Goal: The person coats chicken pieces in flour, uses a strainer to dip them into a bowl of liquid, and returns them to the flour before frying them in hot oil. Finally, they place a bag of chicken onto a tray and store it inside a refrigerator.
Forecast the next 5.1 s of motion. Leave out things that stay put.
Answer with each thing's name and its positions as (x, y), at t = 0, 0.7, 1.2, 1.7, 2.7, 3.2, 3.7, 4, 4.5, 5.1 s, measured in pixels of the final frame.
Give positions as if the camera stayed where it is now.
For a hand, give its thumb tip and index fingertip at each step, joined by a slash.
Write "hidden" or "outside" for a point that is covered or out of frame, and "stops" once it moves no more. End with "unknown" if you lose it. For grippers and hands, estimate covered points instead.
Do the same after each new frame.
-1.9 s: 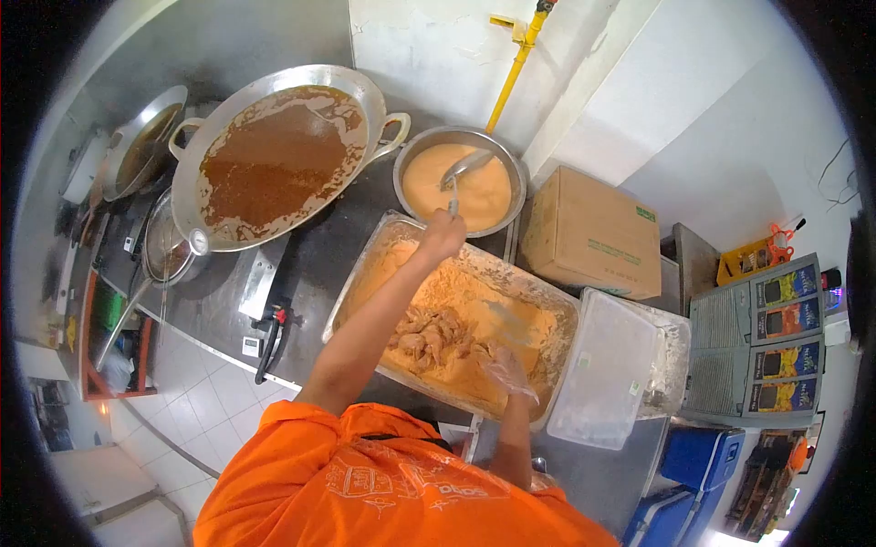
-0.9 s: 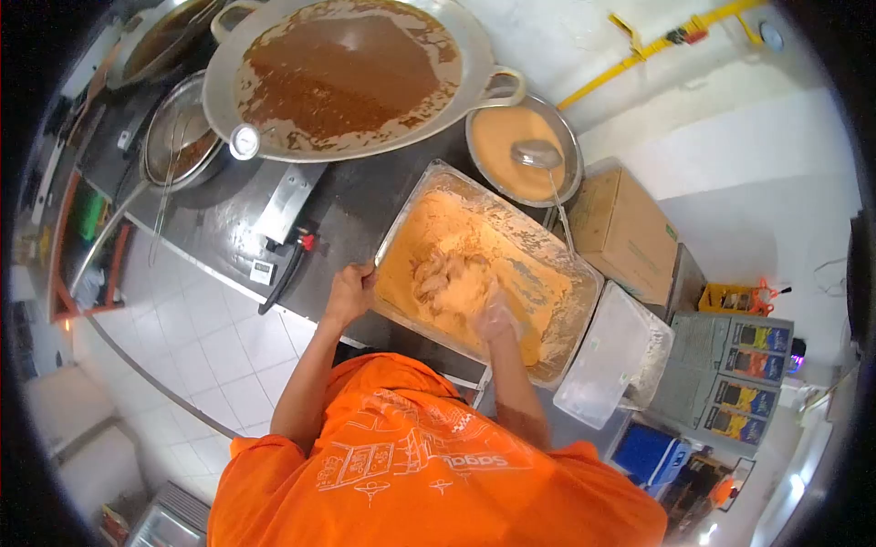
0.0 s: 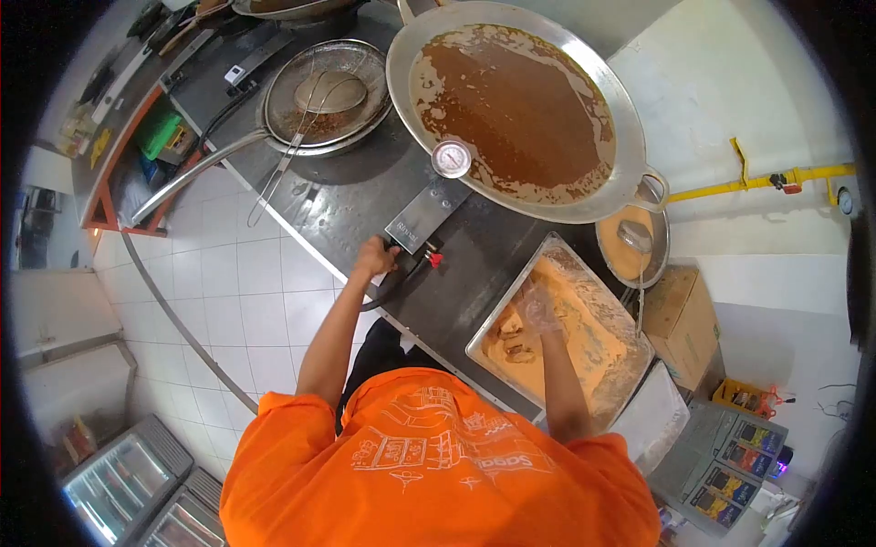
pile of chicken pieces: (520, 332) (560, 342) (541, 350) (562, 363) (560, 362) (558, 375) (539, 348) (540, 349) (553, 355) (546, 348)
left hand: (398, 248)/(384, 244) (487, 346)/(482, 335) (487, 343)/(483, 333) (487, 338)/(487, 317) (488, 337)/(488, 322) (490, 339)/(492, 322) (492, 341)/(491, 321) (490, 338)/(488, 319) stops
right hand: (522, 305)/(527, 292) (507, 346)/(514, 324) (520, 329)/(525, 317) (528, 367)/(541, 342) (502, 334)/(510, 326) (582, 364)/(580, 368) (569, 322)/(568, 330) (527, 298)/(527, 301) (552, 369)/(567, 348) (566, 328)/(566, 333)

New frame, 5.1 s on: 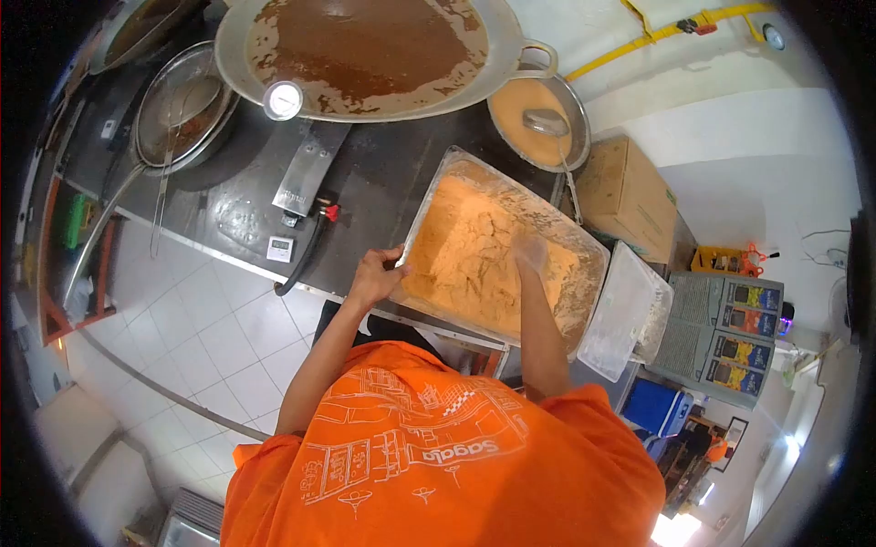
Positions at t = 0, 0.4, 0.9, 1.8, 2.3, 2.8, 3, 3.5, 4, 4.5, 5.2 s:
pile of chicken pieces: (482, 263) (468, 264) (470, 264) (463, 255) (449, 242) (451, 258) (457, 251) (461, 246) (452, 250) stops
left hand: (407, 268)/(399, 251) (406, 269)/(399, 253) (406, 269)/(399, 250) (407, 269)/(398, 253) (409, 271)/(400, 258) (408, 271)/(403, 254) (406, 270)/(399, 253) (356, 277)/(348, 266) (286, 273)/(270, 257) (282, 274)/(269, 257) (285, 282)/(275, 258)
right hand: (500, 235)/(504, 242) (456, 237)/(465, 241) (447, 290)/(457, 255) (495, 256)/(500, 263) (462, 231)/(472, 212) (420, 231)/(433, 226) (428, 280)/(440, 257) (471, 267)/(482, 247) (479, 244)/(492, 237) (495, 252)/(508, 241) (486, 248)/(506, 234)

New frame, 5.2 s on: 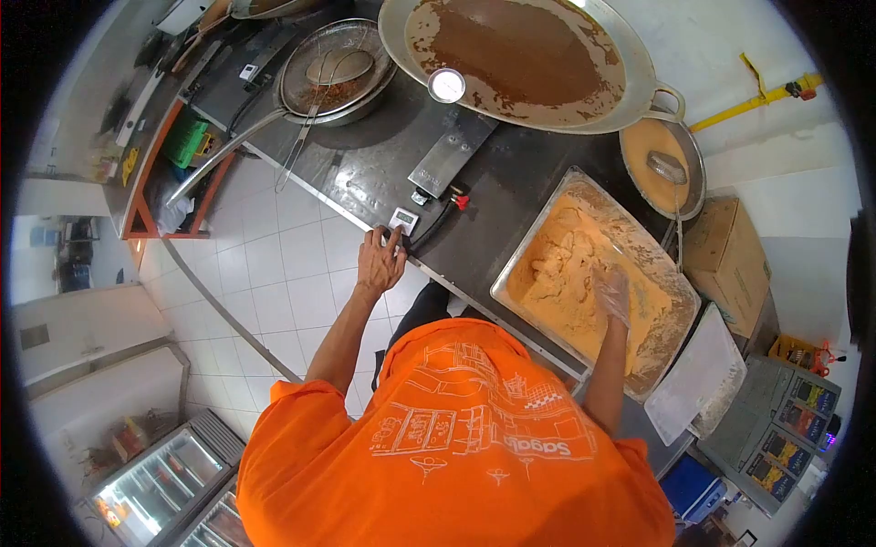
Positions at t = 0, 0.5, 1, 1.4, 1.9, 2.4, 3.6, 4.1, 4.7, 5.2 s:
pile of chicken pieces: (563, 267) (563, 267) (563, 267) (563, 267) (565, 269) (561, 285) (576, 269) (569, 278) (581, 271) (580, 275)
left hand: (402, 251)/(398, 226) (399, 252)/(398, 226) (400, 252)/(399, 228) (400, 251)/(399, 227) (512, 285)/(511, 254) (399, 241)/(392, 230) (504, 290)/(503, 279) (500, 289)/(501, 272) (504, 284)/(505, 265) (507, 287)/(511, 275)
right hand: (593, 273)/(614, 265) (589, 270)/(607, 262) (590, 273)/(608, 264) (597, 254)/(616, 247) (538, 251)/(551, 248) (558, 258)/(581, 242) (602, 259)/(615, 264) (568, 249)/(577, 239) (594, 287)/(611, 261) (549, 273)/(567, 257)

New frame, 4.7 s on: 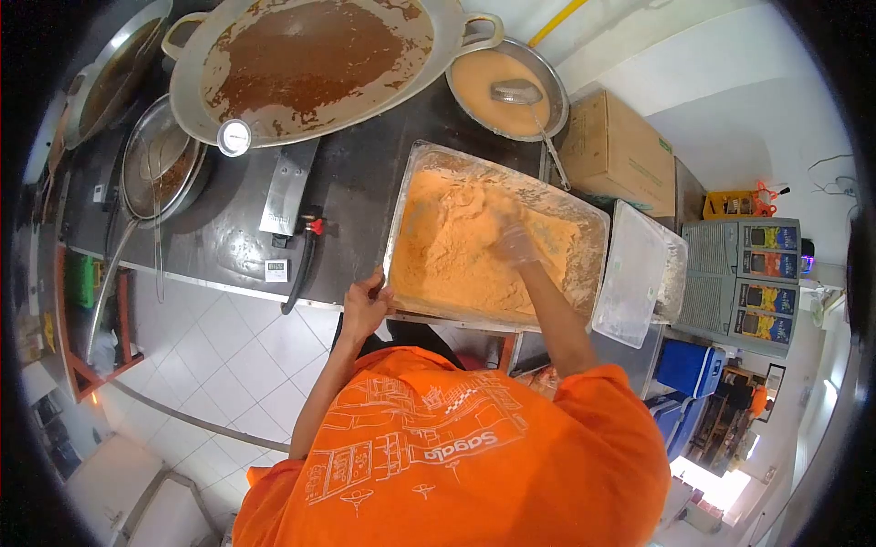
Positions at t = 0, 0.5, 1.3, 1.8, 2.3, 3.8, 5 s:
pile of chicken pieces: (465, 232) (464, 238) (464, 245) (466, 238) (460, 251) (454, 245) (451, 246)
left hand: (386, 288)/(380, 268) (390, 289)/(390, 275) stops
right hand: (483, 243)/(490, 211) (428, 253)/(442, 228) (464, 283)/(474, 281) (428, 240)/(433, 232) (457, 227)/(457, 215) (489, 249)/(501, 246) (460, 227)/(469, 220)

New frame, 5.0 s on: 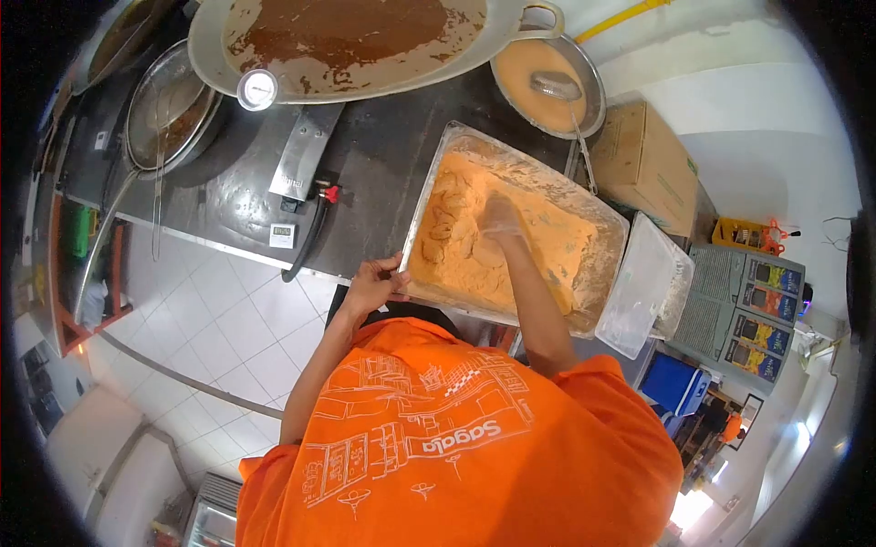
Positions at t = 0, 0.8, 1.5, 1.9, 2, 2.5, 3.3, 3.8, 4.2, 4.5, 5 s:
clear plastic tub of orange flour: (511, 232) (498, 234) (501, 235) (515, 233) (522, 237) (527, 242) (523, 248) (527, 250) (505, 236) (469, 227) (452, 212)
pile of chicken pieces: (465, 230) (472, 235) (481, 246) (483, 237) (486, 241) (508, 254) (502, 245) (501, 248) (483, 240) (450, 226) (453, 231)
left hand: (407, 273)/(407, 260) (406, 273)/(408, 259) (406, 274)/(408, 259) (408, 273)/(407, 258) (409, 272)/(408, 261) (413, 268)/(412, 257) (410, 273)/(406, 258) (410, 269)/(407, 257) (376, 236)/(375, 232) (339, 232)/(341, 228) (337, 231)/(337, 232)
right hand: (479, 213)/(489, 207) (450, 236)/(455, 223) (440, 249)/(446, 242) (442, 216)/(451, 206) (449, 251)/(458, 230) (513, 254)/(528, 229) (486, 241)/(499, 214) (509, 245)/(519, 221) (492, 265)/(507, 228) (434, 244)/(454, 216) (480, 242)/(491, 234)

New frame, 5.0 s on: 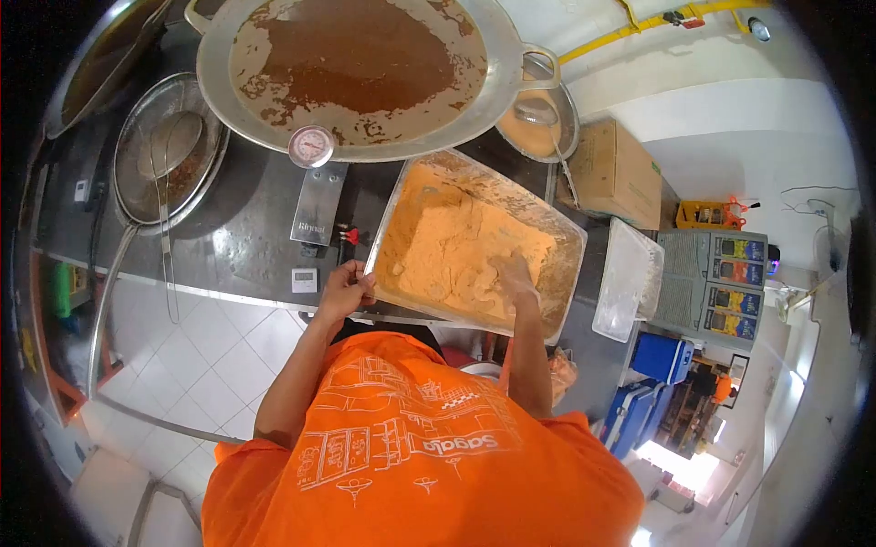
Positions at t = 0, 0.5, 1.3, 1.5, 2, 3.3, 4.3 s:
pile of chicken pieces: (463, 257) (453, 251) (453, 253) (458, 257) (436, 250) (433, 260) (464, 281)
handful of floured chicken: (504, 276) (536, 195) (460, 52) (460, 52) (460, 52) hidden hidden
handful of floured chicken: hidden hidden hidden hidden hidden (417, 234) (523, 130)
right hand: (489, 264)/(495, 256) (541, 208)/(542, 188) (525, 34)/(522, 21) (533, 181)/(533, 162) (423, 222)/(438, 206) (414, 240)/(414, 232) (531, 121)/(531, 106)

